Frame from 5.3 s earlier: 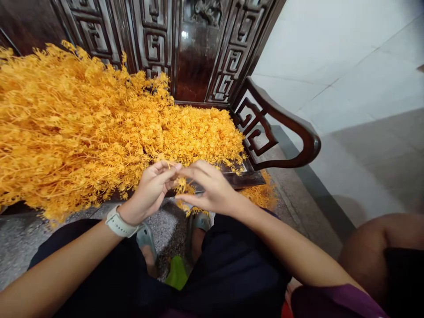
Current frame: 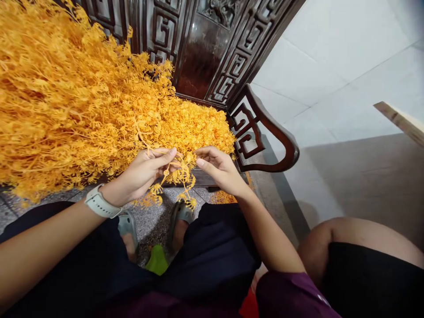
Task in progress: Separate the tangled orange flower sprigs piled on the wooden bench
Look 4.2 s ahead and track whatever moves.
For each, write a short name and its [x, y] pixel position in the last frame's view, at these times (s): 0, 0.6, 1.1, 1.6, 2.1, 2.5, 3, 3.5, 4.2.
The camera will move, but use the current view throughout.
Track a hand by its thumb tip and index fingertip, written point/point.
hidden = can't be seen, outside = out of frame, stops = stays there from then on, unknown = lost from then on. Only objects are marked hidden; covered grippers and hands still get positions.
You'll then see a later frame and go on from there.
orange flower sprig: [174, 174] [195, 169] [188, 197] [182, 183] [181, 163] [183, 167] [190, 175] [180, 177] [174, 165]
small orange floret: hidden [214, 154] [329, 126] [267, 41] hidden hidden hidden hidden hidden
left hand: [181, 152]/[179, 160] [191, 167]/[187, 177] [203, 183]/[196, 192] [197, 169]/[191, 180] [187, 147]/[185, 151] [193, 153]/[186, 165] [196, 173]/[191, 180] [187, 167]/[181, 174] [177, 145]/[171, 153]
right hand: [196, 163]/[194, 157] [216, 153]/[215, 154] [329, 127]/[319, 132] [237, 125]/[229, 123] [197, 164]/[194, 158] [212, 146]/[211, 153] [249, 127]/[246, 131] [339, 198]/[321, 195] [196, 165]/[192, 164]

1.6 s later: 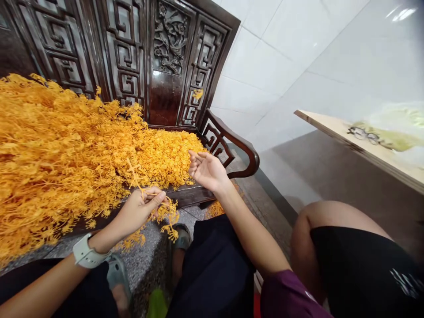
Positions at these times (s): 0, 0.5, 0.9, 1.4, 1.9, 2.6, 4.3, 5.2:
orange flower sprig: [158, 210] [154, 192] [156, 195] [163, 201] [156, 205] [148, 195] [152, 203] [160, 205]
left hand: [169, 193]/[167, 205] [156, 176]/[158, 179] [163, 181]/[159, 191] [168, 198]/[165, 205] [161, 193]/[157, 201] [148, 176]/[145, 183] [158, 184]/[149, 195] [164, 187]/[156, 195]
right hand: [197, 149]/[191, 149] [167, 189]/[166, 184] [177, 171]/[179, 177] [205, 150]/[205, 153] [253, 197]/[246, 197] [166, 190]/[165, 190] [213, 134]/[202, 137] [220, 173]/[200, 191]

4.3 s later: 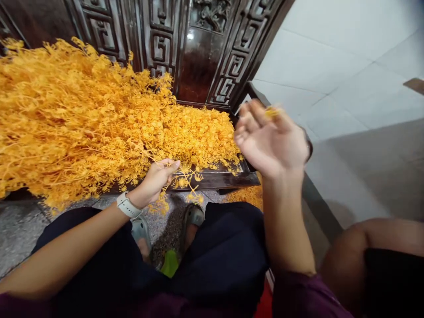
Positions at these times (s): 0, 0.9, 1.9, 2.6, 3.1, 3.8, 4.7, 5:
orange flower sprig: [178, 181] [185, 184] [183, 168] [188, 174] [189, 176] [173, 160] [198, 166] [202, 175]
left hand: [184, 163]/[174, 172] [190, 167]/[182, 174] [175, 147]/[173, 152] [196, 170]/[189, 177] [199, 175]/[192, 182] [187, 141]/[175, 149] [204, 157]/[202, 164] [211, 167]/[206, 175]
right hand: [264, 106]/[246, 111] [277, 158]/[239, 178] [204, 155]/[195, 162] [213, 144]/[213, 150] [237, 134]/[233, 141] [286, 110]/[272, 112] [234, 143]/[229, 149] [230, 141]/[231, 149]

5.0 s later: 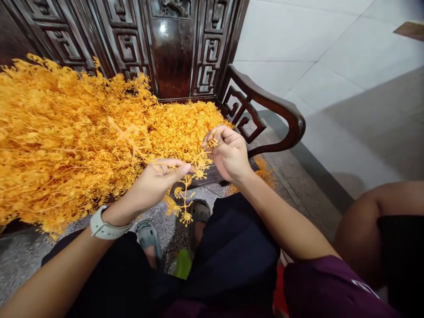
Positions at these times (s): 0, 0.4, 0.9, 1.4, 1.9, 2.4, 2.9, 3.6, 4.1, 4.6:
orange flower sprig: [185, 175] [175, 184] [156, 183] [160, 178] [169, 185] [160, 189] [164, 180] [149, 175] [157, 174] [171, 167]
small orange floret: [213, 143] [225, 131] [228, 33] hidden hidden hidden hidden hidden hidden hidden
small orange floret: hidden hidden hidden hidden hidden hidden hidden [206, 183] outside hidden
left hand: [193, 166]/[191, 174] [186, 178]/[180, 191] [172, 170]/[168, 181] [168, 163]/[169, 168] [182, 175]/[176, 190] [170, 177]/[165, 189] [169, 168]/[170, 170] [157, 153]/[158, 159] [168, 147]/[167, 158] [160, 141]/[171, 142]
right hand: [208, 135]/[211, 143] [230, 118]/[229, 125] [226, 100]/[225, 99] [181, 147]/[177, 147] [205, 117]/[208, 123] [266, 140]/[249, 155] [179, 164]/[178, 164] [206, 172]/[207, 185] [211, 123]/[206, 121] [194, 142]/[190, 141]

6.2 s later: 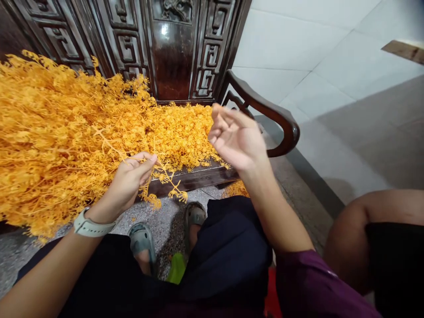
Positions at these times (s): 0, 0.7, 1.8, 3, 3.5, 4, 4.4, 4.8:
orange flower sprig: [158, 173] [151, 171] [141, 175] [151, 159] [150, 176] [124, 166] [126, 177] [154, 178]
left hand: [160, 157]/[155, 169] [142, 143]/[139, 156] [126, 145]/[126, 150] [142, 139]/[144, 144] [150, 146]/[145, 157] [115, 128]/[117, 136] [121, 133]/[123, 139] [147, 160]/[144, 146]
right hand: [220, 117]/[207, 123] [176, 178]/[181, 182] [213, 165]/[206, 174] [191, 164]/[189, 161] [184, 215]/[166, 227] unknown

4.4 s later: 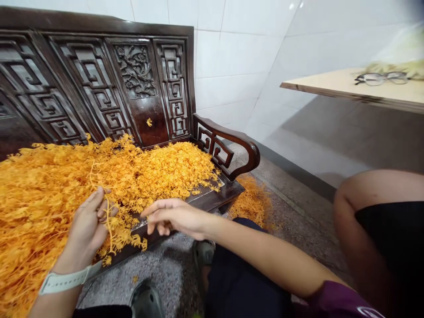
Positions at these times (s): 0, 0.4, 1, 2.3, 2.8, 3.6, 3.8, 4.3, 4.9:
orange flower sprig: [114, 225] [135, 220] [136, 216] [123, 220] [129, 219] [140, 209] [140, 195] [161, 228] [149, 213]
left hand: [107, 187]/[110, 191] [127, 206]/[127, 194] [134, 204]/[136, 195] [115, 184]/[112, 194] [132, 188]/[127, 198] [142, 187]/[144, 179] [148, 195]/[144, 178] [150, 189]/[149, 181] [140, 187]/[147, 182]
right hand: [147, 211]/[144, 214] [140, 240]/[151, 223] [160, 198]/[167, 198] unknown

